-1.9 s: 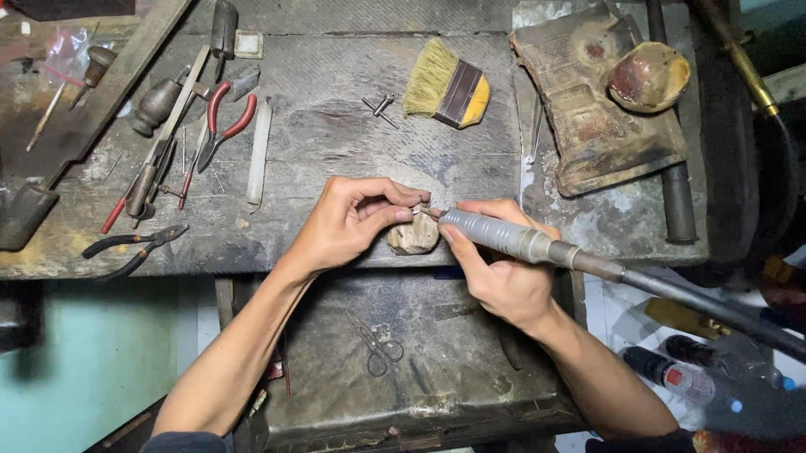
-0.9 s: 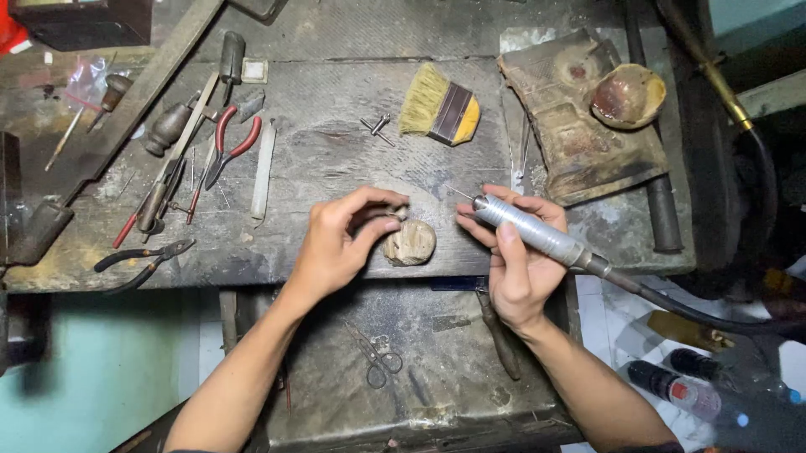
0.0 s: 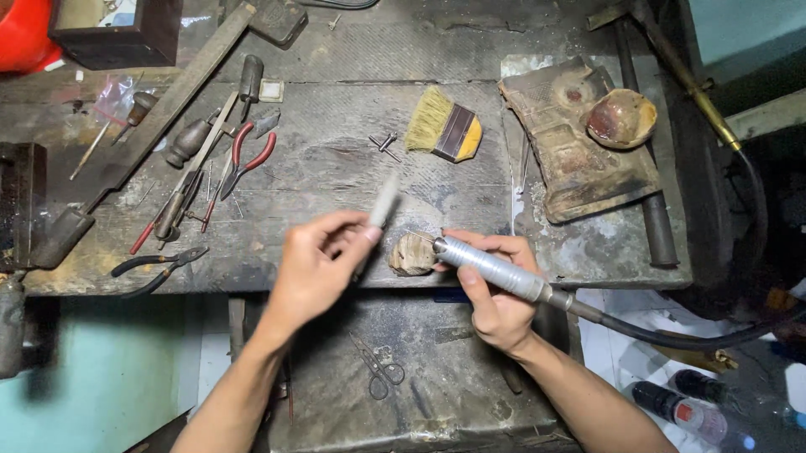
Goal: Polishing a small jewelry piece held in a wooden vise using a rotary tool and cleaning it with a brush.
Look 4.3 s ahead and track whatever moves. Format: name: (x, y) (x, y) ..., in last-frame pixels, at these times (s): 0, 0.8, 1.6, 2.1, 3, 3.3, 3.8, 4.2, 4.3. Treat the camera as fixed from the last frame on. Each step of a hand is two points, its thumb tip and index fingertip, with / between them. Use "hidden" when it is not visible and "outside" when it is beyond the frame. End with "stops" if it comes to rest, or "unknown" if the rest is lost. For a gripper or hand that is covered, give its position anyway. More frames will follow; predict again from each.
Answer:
silver rotary tool handpiece: (494, 269) (519, 251) (512, 252) (509, 253) (505, 250) (503, 256) (519, 259) (509, 259) (508, 260)
small silver ring: (378, 221) (378, 221) (420, 232) stops
white wax candle: (379, 214) (280, 165) stops
left hand: (376, 236)/(372, 221) (344, 201)/(336, 171) (418, 240)/(423, 224) (415, 237)/(419, 230) (417, 240)/(415, 239) stops
right hand: (464, 267)/(481, 247) (488, 246)/(519, 219) (487, 245)/(511, 239) (483, 242)/(506, 246) (467, 242)/(485, 231) (462, 247)/(479, 236) (483, 247)/(499, 240) (476, 248)/(491, 239) (475, 248)/(490, 239)

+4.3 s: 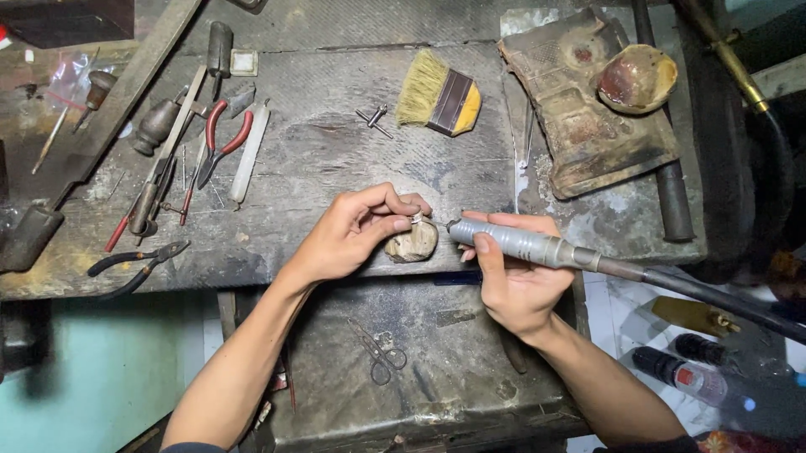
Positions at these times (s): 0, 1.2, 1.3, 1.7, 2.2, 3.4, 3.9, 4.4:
silver rotary tool handpiece: (513, 244) (501, 252) (501, 252) (501, 251) (518, 253) (499, 246) (502, 242) (541, 236)
right hand: (477, 232)/(493, 221) (452, 243)/(473, 232) (450, 242)/(471, 231) (446, 243)/(467, 232) (466, 243)/(489, 230) (450, 240)/(470, 227) (451, 235)/(473, 222) (503, 223)/(530, 209)

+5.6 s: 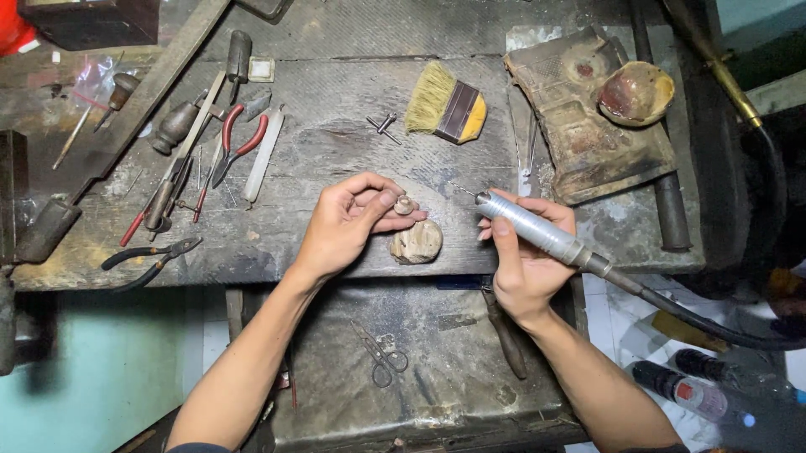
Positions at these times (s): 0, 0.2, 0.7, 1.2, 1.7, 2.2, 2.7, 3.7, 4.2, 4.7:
silver rotary tool handpiece: (533, 229) (532, 229) (530, 228) (526, 233) (509, 245) (509, 243) (507, 243) (501, 243) (526, 255) (520, 237)
small silver ring: (404, 205) (403, 204) (402, 205) (408, 210) (420, 220) stops
left hand: (392, 193)/(403, 192) (390, 193)/(403, 194) (393, 192)/(405, 197) (400, 202)/(412, 196) (414, 230)/(419, 213) (416, 230)/(418, 219) (415, 228)/(417, 221) (417, 230)/(419, 220) (416, 226)/(422, 214) (415, 226)/(421, 202)
right hand: (497, 215)/(524, 205) (497, 215)/(521, 204) (495, 215)/(521, 205) (492, 215)/(519, 208) (466, 235)/(492, 228) (471, 234)/(500, 229) (473, 232)/(499, 229) (448, 235)/(465, 226) (485, 238)/(505, 223) (484, 222)/(502, 206)

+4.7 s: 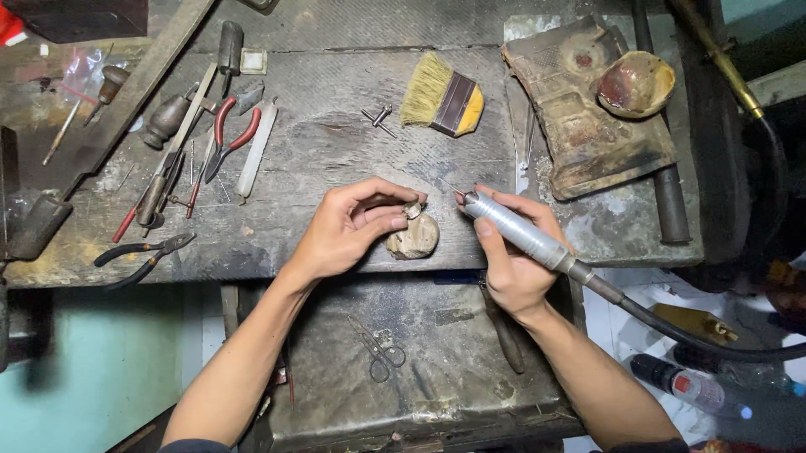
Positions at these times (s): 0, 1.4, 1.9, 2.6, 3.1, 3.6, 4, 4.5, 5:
small silver ring: (413, 210) (396, 198) (400, 202) (407, 206) (406, 206) (404, 206) (411, 211) stops
left hand: (411, 221)/(417, 196) (386, 186)/(400, 189) (393, 197)/(406, 188) (405, 216)/(406, 180) (402, 218)/(405, 179) (400, 212)/(410, 180) (403, 219)/(410, 195) (404, 212)/(415, 206) (405, 216)/(412, 201)

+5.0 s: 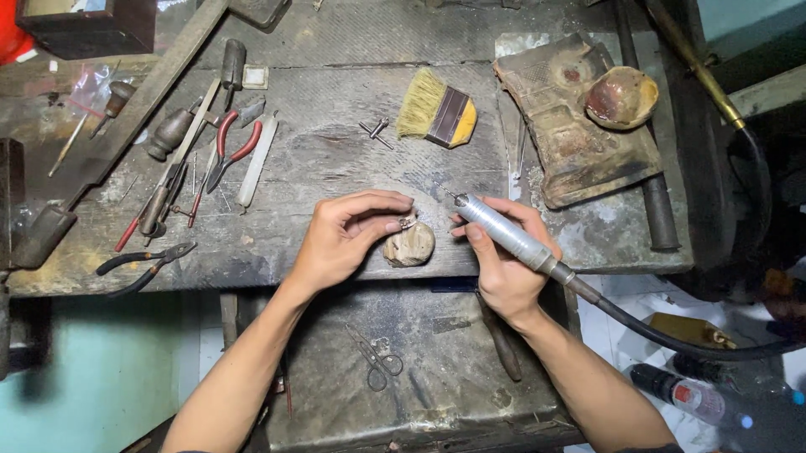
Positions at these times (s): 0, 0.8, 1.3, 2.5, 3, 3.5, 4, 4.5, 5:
right hand: (468, 222)/(485, 204) (465, 222)/(485, 201) (482, 220)/(503, 201) (457, 233)/(479, 225) stops

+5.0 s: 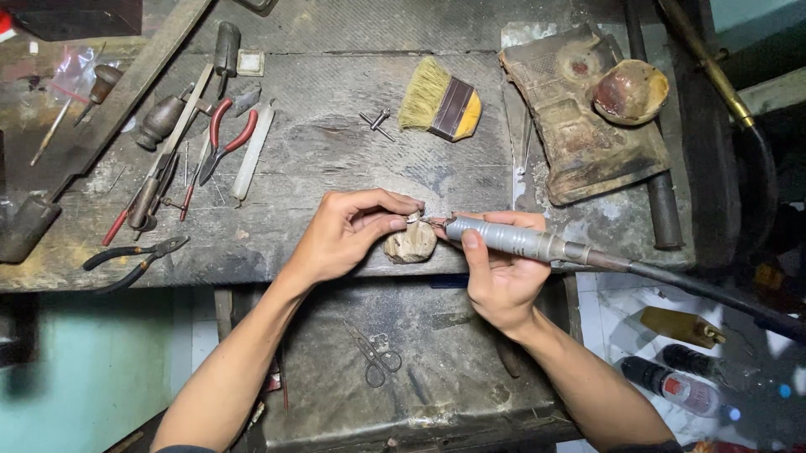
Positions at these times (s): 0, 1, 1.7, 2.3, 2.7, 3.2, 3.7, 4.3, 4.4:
silver rotary tool handpiece: (504, 239) (504, 239) (500, 241) (498, 240) (497, 239) (500, 238) (538, 240) (520, 237) (513, 241)
right hand: (461, 228)/(484, 221) (466, 229)/(489, 219) (452, 232)/(469, 222) (448, 231)/(464, 220) (446, 231)/(461, 223) (446, 233)/(461, 218) (500, 228)/(518, 205) (495, 234)/(508, 214) (481, 234)/(498, 222)

